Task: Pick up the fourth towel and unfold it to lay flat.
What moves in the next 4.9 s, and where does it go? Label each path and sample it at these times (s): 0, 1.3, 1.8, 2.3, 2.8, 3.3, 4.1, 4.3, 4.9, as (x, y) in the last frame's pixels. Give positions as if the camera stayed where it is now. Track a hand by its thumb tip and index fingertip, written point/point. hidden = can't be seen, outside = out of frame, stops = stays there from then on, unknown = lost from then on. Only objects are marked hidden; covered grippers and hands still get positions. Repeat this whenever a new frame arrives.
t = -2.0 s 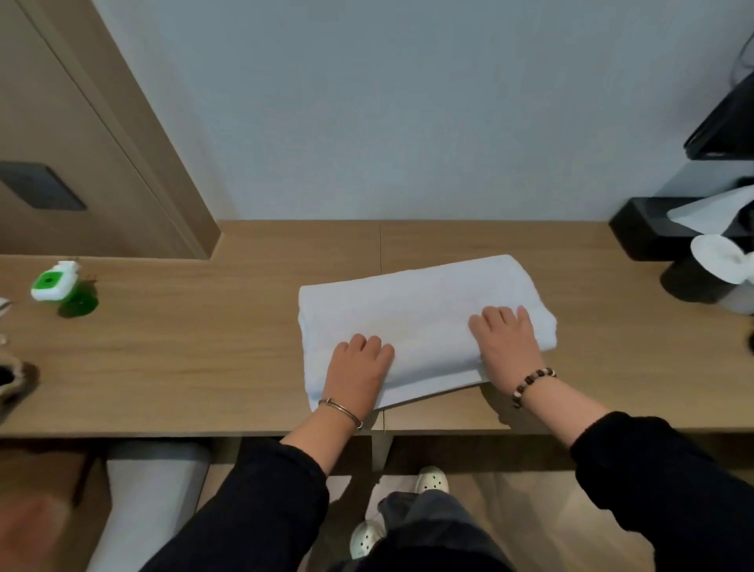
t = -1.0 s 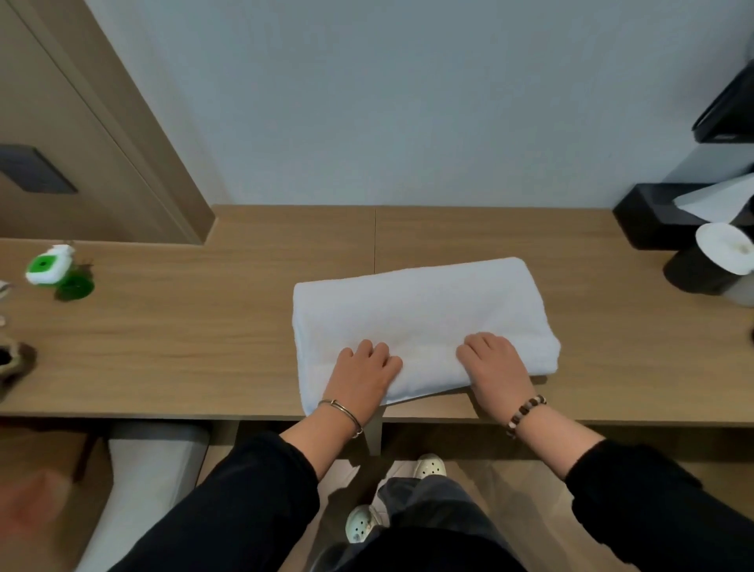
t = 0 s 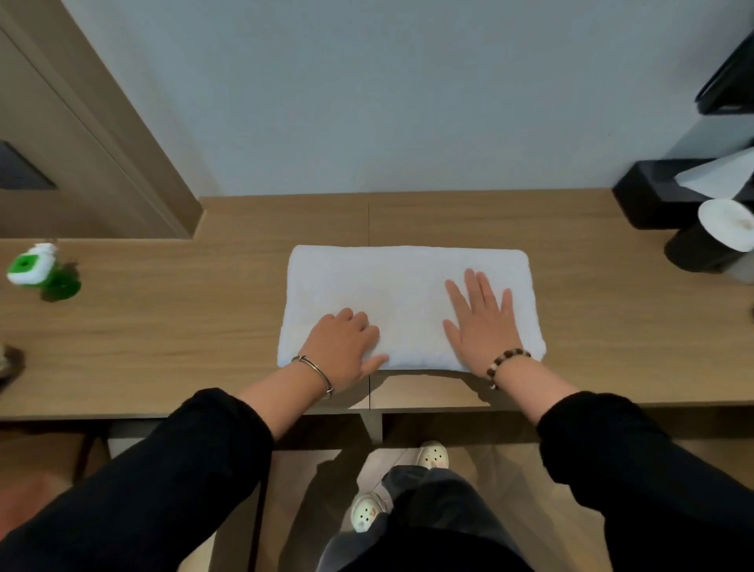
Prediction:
left hand: (385, 351)/(367, 338) (393, 263)/(379, 235) (396, 273)/(383, 241) (396, 273)/(386, 242) (412, 269)/(386, 239) (441, 286)/(425, 253) (440, 283)/(423, 250) (454, 289)/(433, 254) (389, 301)/(376, 265)
right hand: (448, 312)/(451, 278) (438, 283)/(439, 283) (461, 314)/(454, 300) (479, 296)/(482, 308) (447, 282)/(450, 265) (481, 288)/(488, 308) (472, 292)/(476, 314) (487, 294)/(493, 307) (462, 252)/(467, 218)

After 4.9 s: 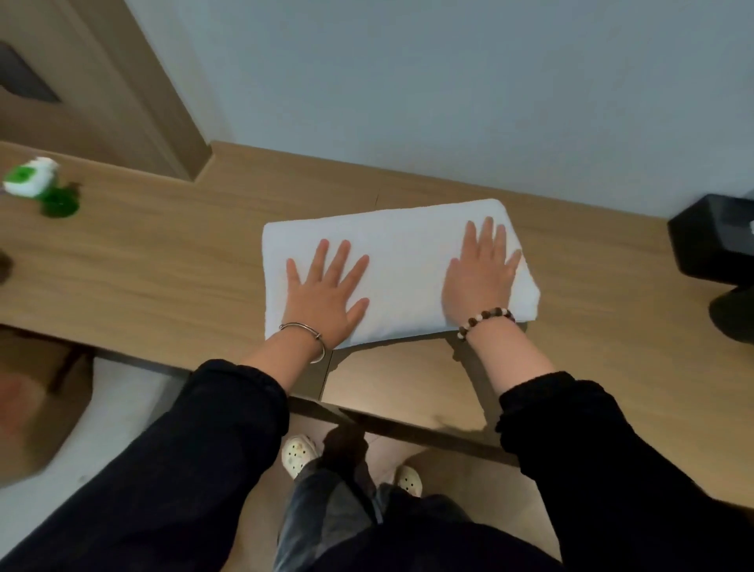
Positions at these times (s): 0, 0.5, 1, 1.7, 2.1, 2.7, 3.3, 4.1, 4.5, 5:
left hand: (364, 294)/(361, 252) (324, 295)/(307, 253) (284, 311)/(245, 284) (299, 297)/(317, 280) (303, 287)/(302, 289) (300, 295)/(298, 307) (313, 289)/(300, 304) (300, 246)/(289, 261) (277, 250)/(287, 273) (290, 250)/(292, 278)
right hand: (460, 257)/(475, 220) (399, 266)/(396, 231) (370, 262)/(369, 239) (382, 279)/(372, 255) (381, 271)/(378, 244) (377, 273)/(381, 241) (369, 270)/(374, 235) (378, 272)/(385, 236) (369, 274)/(382, 236) (368, 274)/(370, 242)

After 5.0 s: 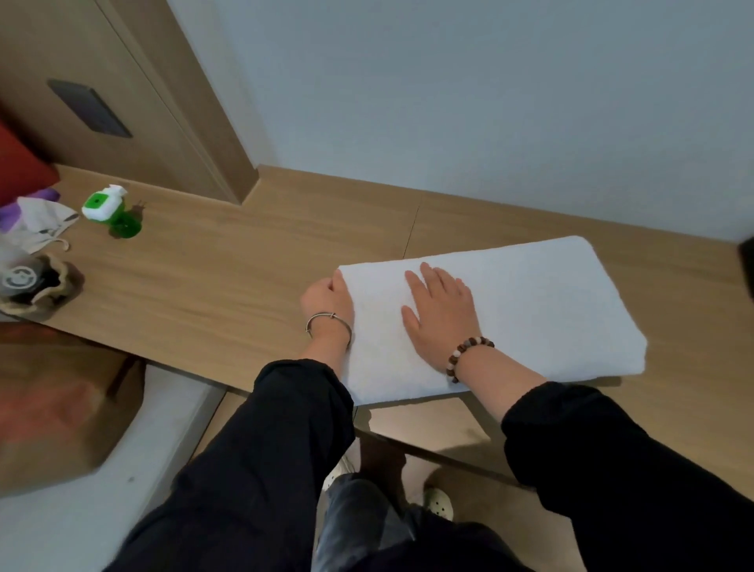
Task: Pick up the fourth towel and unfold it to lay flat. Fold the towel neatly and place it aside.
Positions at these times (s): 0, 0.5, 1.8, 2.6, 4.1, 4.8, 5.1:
fluffy white folded towel: (489, 320) (489, 320) (489, 320) (489, 320) (410, 315) (386, 321) (249, 365)
left hand: (331, 273)/(332, 301) (422, 299)/(410, 263) (423, 299)/(414, 261) (423, 300)/(413, 261) (351, 279)/(368, 269) (320, 321)/(317, 292) (174, 392)/(159, 363)
right hand: (407, 300)/(410, 267) (501, 301)/(502, 263) (557, 348)/(545, 362) (552, 279)/(538, 311) (489, 268)/(493, 263) (420, 289)/(420, 264) (281, 310)/(269, 279)

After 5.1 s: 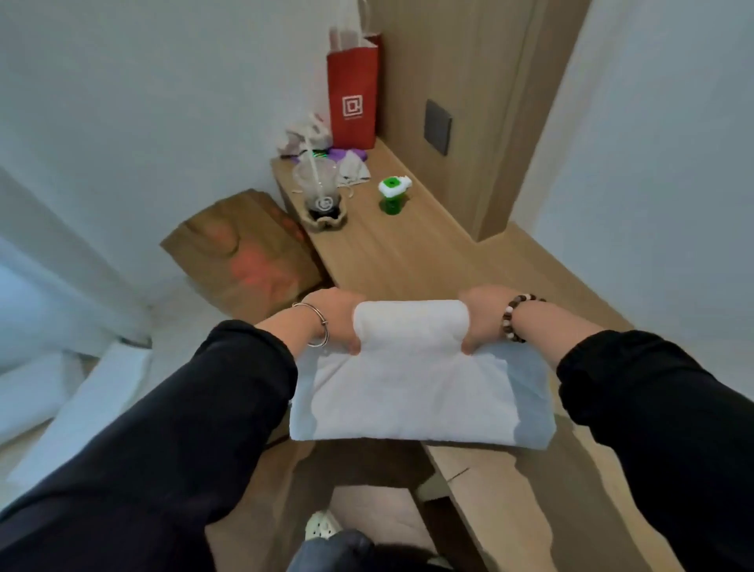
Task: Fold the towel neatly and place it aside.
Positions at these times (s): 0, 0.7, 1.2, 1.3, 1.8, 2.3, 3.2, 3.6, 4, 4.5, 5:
fluffy white folded towel: (418, 377) (43, 427) outside outside outside outside outside outside outside outside outside
left hand: (357, 350)/(360, 323) outside outside outside outside outside outside outside outside outside outside
right hand: (460, 353)/(466, 322) (55, 380)/(48, 356) outside outside outside outside/(6, 375) (23, 362)/(60, 367) (20, 364)/(44, 366) (4, 375)/(6, 356) outside outside

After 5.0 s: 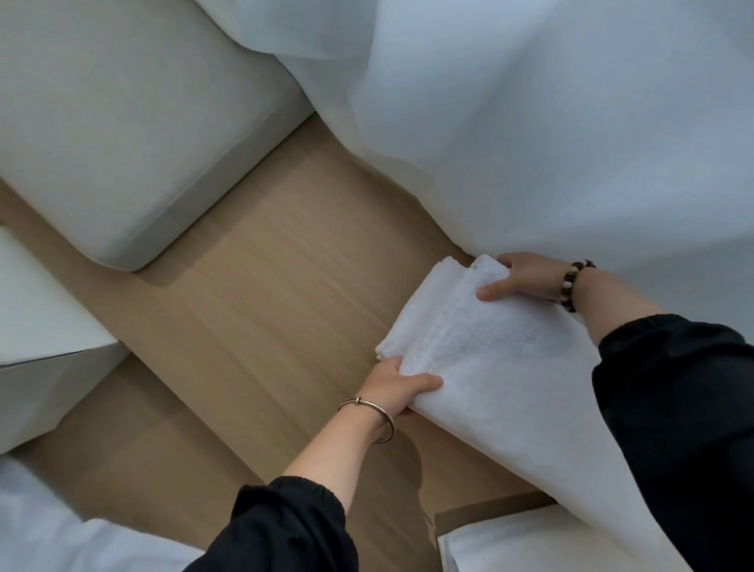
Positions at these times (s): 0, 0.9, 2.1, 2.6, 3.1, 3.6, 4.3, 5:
fluffy white folded towel: (536, 395) (513, 369) (520, 364) (517, 370) (513, 372) (522, 357) stops
thin smooth white folded towel: (524, 546) (524, 546) (524, 546) (524, 546) (524, 546) (524, 546) (524, 546) (553, 560)
left hand: (444, 381)/(433, 369) (361, 309)/(389, 316) (366, 313)/(387, 312) (369, 315)/(395, 309) (406, 328)/(394, 345) (392, 343)/(368, 310) (453, 349)/(464, 305) (515, 568)/(495, 509)
right hand: (474, 297)/(480, 285) (451, 278)/(446, 259) (467, 253)/(481, 239) (469, 231)/(471, 240) (460, 242)/(481, 248) (460, 248)/(471, 222) (515, 346)/(531, 308) (603, 552)/(589, 491)

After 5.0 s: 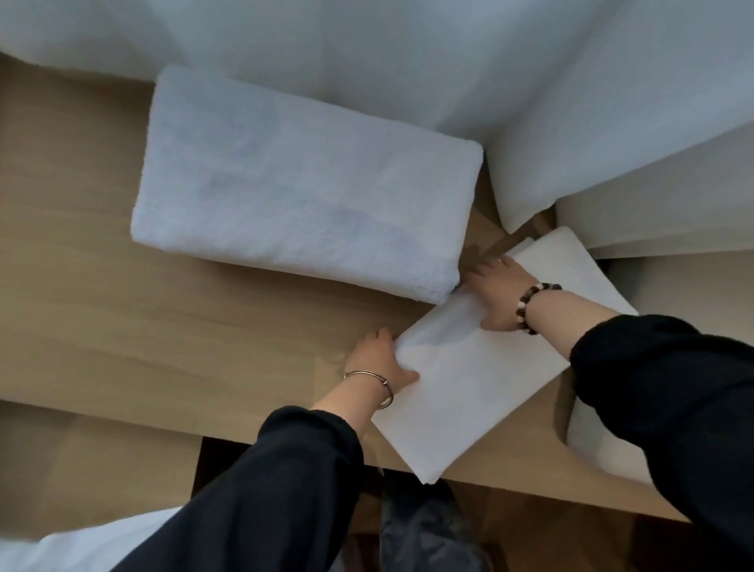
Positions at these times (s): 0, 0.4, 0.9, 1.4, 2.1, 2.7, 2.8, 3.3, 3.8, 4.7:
thin smooth white folded towel: (495, 354) (472, 360) (453, 387) (426, 334) (347, 192) (344, 190) (341, 192) (321, 185) (319, 175) (304, 198)
left hand: (416, 373)/(390, 338) (406, 378)/(391, 360) (349, 379)/(338, 355) (255, 270)/(252, 238) (186, 116)/(182, 147) (187, 166)/(175, 143) (181, 164)/(154, 141) (166, 180)/(164, 194) (148, 195)/(147, 171) (165, 203)/(168, 231)
right hand: (482, 319)/(462, 277) (475, 339)/(466, 310) (474, 373)/(481, 353) (466, 308)/(476, 280) (386, 129)/(391, 123) (297, 109)/(292, 103) (293, 107)/(289, 100) (126, 63)/(202, 63) (139, 77)/(193, 74) (179, 15)/(207, 77)

